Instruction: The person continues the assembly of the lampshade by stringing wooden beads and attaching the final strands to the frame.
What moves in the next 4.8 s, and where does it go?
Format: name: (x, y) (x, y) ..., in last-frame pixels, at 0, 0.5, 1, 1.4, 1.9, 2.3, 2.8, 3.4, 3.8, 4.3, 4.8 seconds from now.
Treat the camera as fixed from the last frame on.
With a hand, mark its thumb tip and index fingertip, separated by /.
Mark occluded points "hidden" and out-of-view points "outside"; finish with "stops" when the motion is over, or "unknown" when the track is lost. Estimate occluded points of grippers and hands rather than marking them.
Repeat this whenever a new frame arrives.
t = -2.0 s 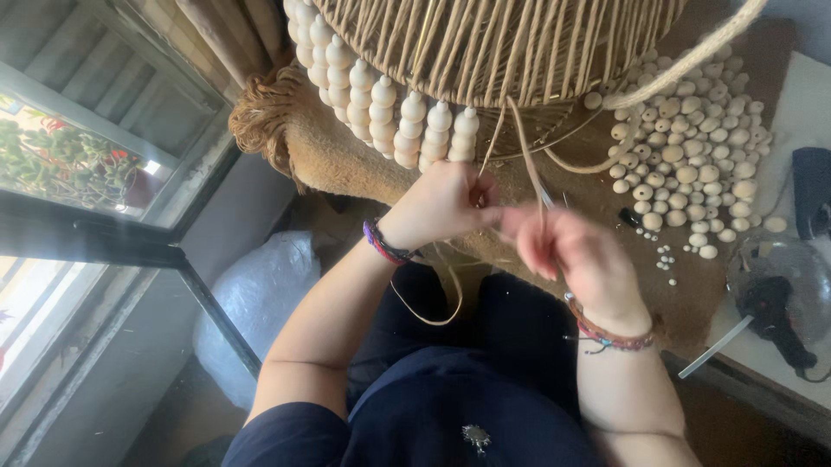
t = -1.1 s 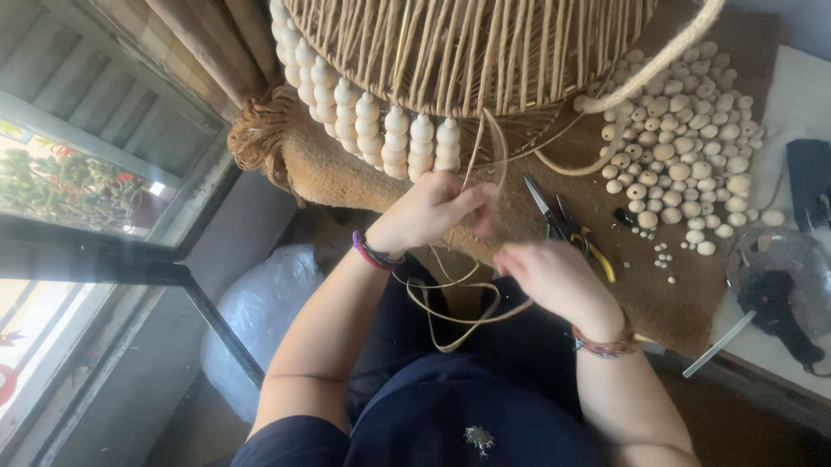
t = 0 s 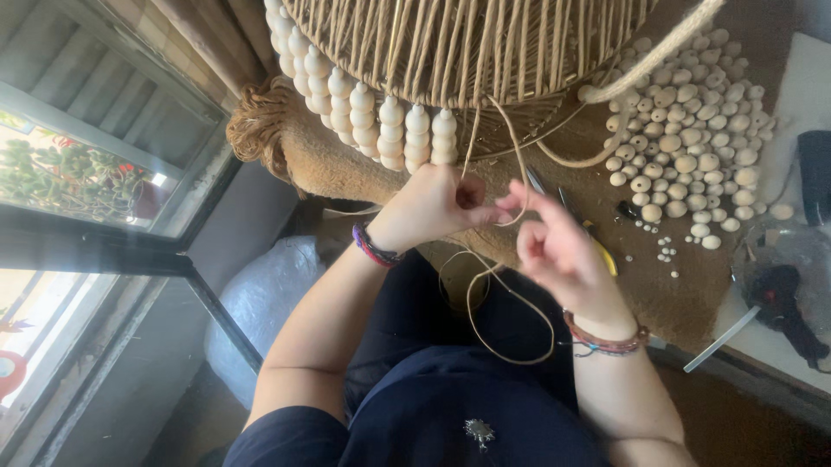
left hand: (505, 217)/(471, 215) (505, 218)/(473, 223) (516, 211)/(490, 233) (506, 212)/(473, 226) (495, 204)/(467, 223) (499, 203)/(470, 222) (498, 201)/(474, 223) (495, 199)/(468, 218) stops
right hand: (524, 265)/(517, 186) (505, 245)/(511, 186) (492, 255)/(491, 221) (522, 136)/(516, 126) (521, 113)/(507, 118) (528, 115)/(531, 114) (528, 119)/(533, 115) (507, 113)/(509, 117) (498, 108)/(494, 119) (500, 113)/(496, 118) (504, 122)/(498, 120)

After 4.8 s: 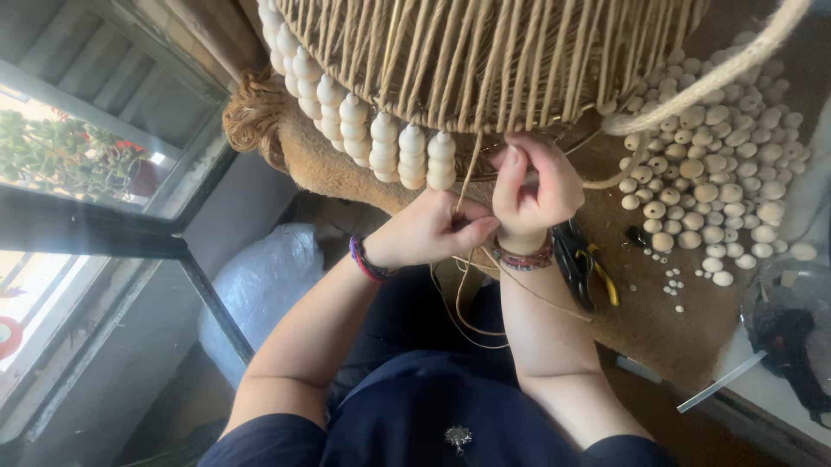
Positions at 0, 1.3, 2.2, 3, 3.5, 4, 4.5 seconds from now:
thin tan cord: (456, 218) (453, 218) (452, 217) (454, 218) (481, 301) (465, 220) (468, 223)
left hand: (491, 223)/(464, 243) (490, 226)/(474, 246) (492, 225)/(468, 245) (492, 223)/(471, 245) (511, 216)/(527, 225) (524, 252)/(527, 240) (513, 239)/(515, 236)
right hand: (513, 142)/(507, 138) (573, 129)/(544, 132) (567, 138)/(575, 128) (556, 158)/(561, 135) (548, 265)/(522, 284) (500, 248)/(499, 251) (633, 303)/(637, 290)

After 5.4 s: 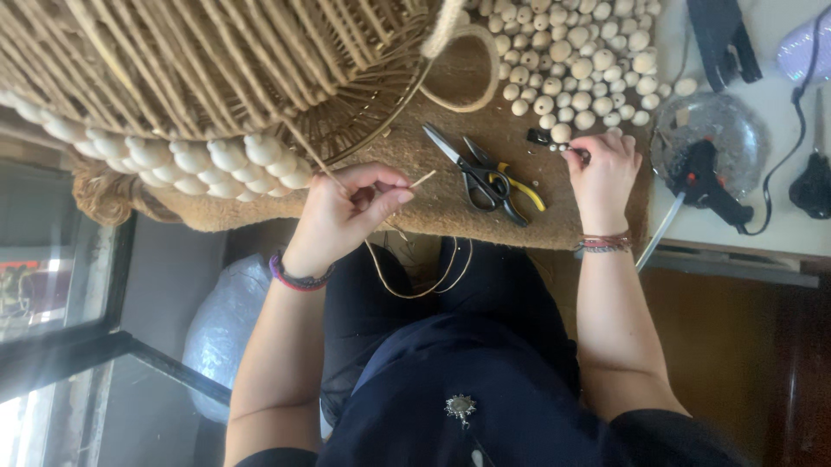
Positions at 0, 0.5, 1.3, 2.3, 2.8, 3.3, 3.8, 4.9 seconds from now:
small wooden bead: (562, 148) (457, 177) (440, 181) (433, 188) (424, 188) (419, 175) (431, 164) (419, 186)
left hand: (407, 197)/(406, 194) (404, 210)/(405, 200) (398, 209)/(397, 210) (396, 214)/(396, 210) (389, 205)/(394, 196) (405, 197)/(402, 189) (419, 190)/(413, 190) (402, 209)/(394, 208)
right hand: (564, 158)/(573, 147) (452, 182)/(451, 167) (436, 179)/(436, 170) (430, 193)/(432, 183) (419, 191)/(420, 178) (412, 177)/(412, 168) (429, 164)/(425, 159) (411, 161)/(444, 200)

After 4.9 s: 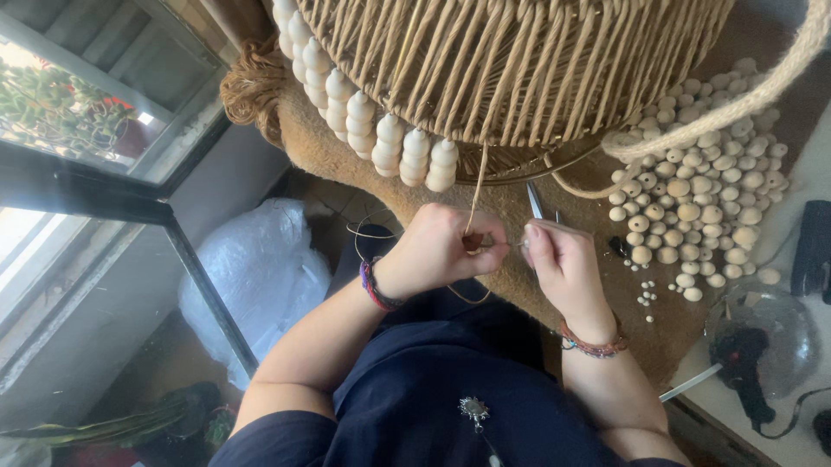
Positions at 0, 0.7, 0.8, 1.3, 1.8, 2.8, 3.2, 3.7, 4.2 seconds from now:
small wooden bead: (525, 244) (551, 238) (552, 238) (562, 238) (553, 232) (544, 239) (566, 242) (544, 240) (540, 232)
left hand: (505, 255)/(497, 251) (520, 237)/(519, 229) (522, 238)/(522, 231) (523, 240)/(522, 236) (524, 241)/(522, 243) (540, 244)/(538, 238) (537, 252)/(533, 247) (539, 248)/(537, 242) (525, 239)/(525, 234)
right hand: (533, 222)/(537, 265) (547, 238)/(547, 228) (549, 240)/(547, 227) (563, 240)/(564, 230) (558, 229)/(546, 227) (551, 236)/(548, 233) (580, 233)/(573, 236) (550, 237)/(550, 234) (614, 229)/(632, 211)

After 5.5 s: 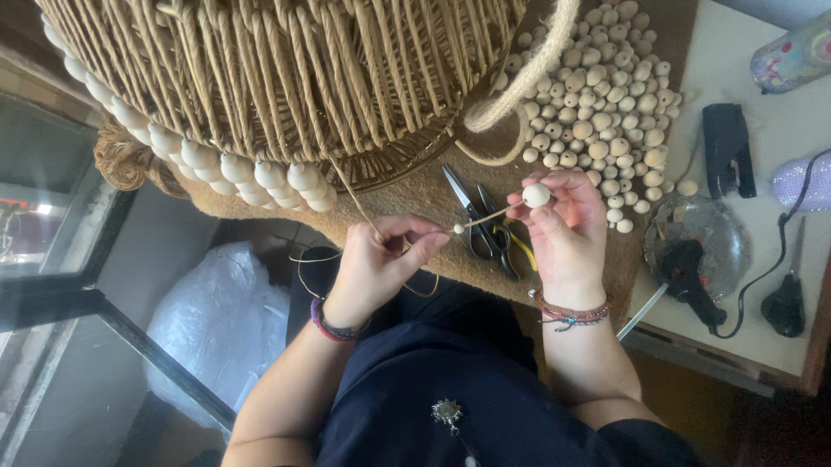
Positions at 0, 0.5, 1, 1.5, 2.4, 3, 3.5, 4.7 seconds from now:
round wooden bead: (535, 196) (477, 226) (468, 229) (460, 228) (461, 227) (460, 227) (459, 226) (463, 218)
round wooden bead: hidden hidden hidden hidden (552, 179) (553, 174) (540, 187) (487, 207)
right hand: (533, 209)/(546, 185) (472, 239)/(493, 200) (490, 223)/(486, 219) (538, 169)/(540, 153) (558, 193)/(556, 161) (563, 185)/(555, 158) (543, 197)/(542, 171) (580, 174)/(568, 146)

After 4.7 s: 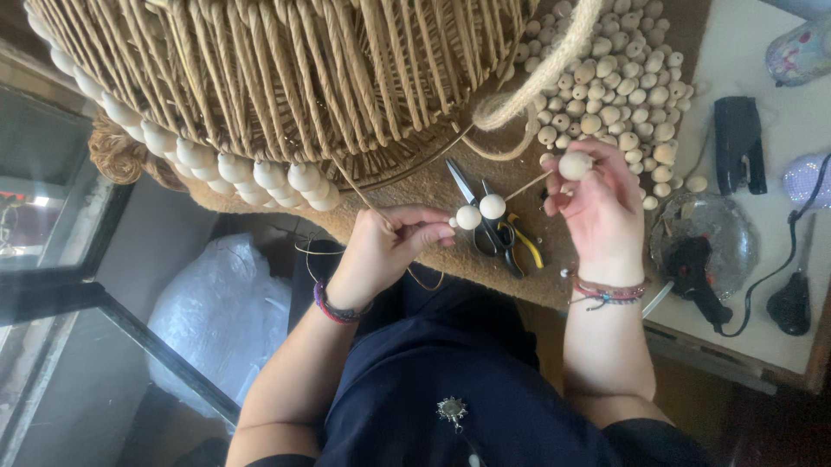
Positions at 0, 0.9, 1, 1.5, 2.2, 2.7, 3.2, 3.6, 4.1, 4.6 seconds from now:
thin tan cord: (391, 228) (390, 229) (389, 228) (393, 228) (406, 228) (403, 222) (402, 225) (405, 223) (401, 226) (408, 234)
small wooden bead: (453, 222) (450, 227) (450, 224) (478, 221) hidden hidden hidden hidden hidden hidden
round wooden bead: (467, 217) (466, 223) (466, 219) (495, 216) hidden hidden hidden hidden hidden hidden
round wooden bead: (492, 206) (491, 214) (490, 209) (519, 206) hidden hidden hidden hidden hidden hidden
large wooden bead: (575, 165) (557, 178) (543, 185) (547, 191) hidden hidden hidden hidden hidden hidden
large wooden bead: hidden hidden hidden hidden hidden hidden (549, 141) (545, 184) (506, 203) hidden
left hand: (451, 231)/(454, 225) (449, 237)/(451, 230) (449, 235)/(450, 230) (450, 242)/(450, 235) (460, 231)/(459, 234) (456, 212)/(458, 222) (461, 218)/(464, 218) (469, 221)/(473, 221) (461, 227)/(464, 229) (474, 236)/(476, 232)
right hand: (589, 172)/(576, 143) (578, 184)/(546, 161) (560, 189)/(537, 164) (577, 165)/(551, 168) (505, 187)/(485, 187) (559, 157)/(572, 142) (542, 148)/(557, 135) (567, 186)/(539, 164) (513, 204)/(500, 184) (478, 219)/(470, 212)

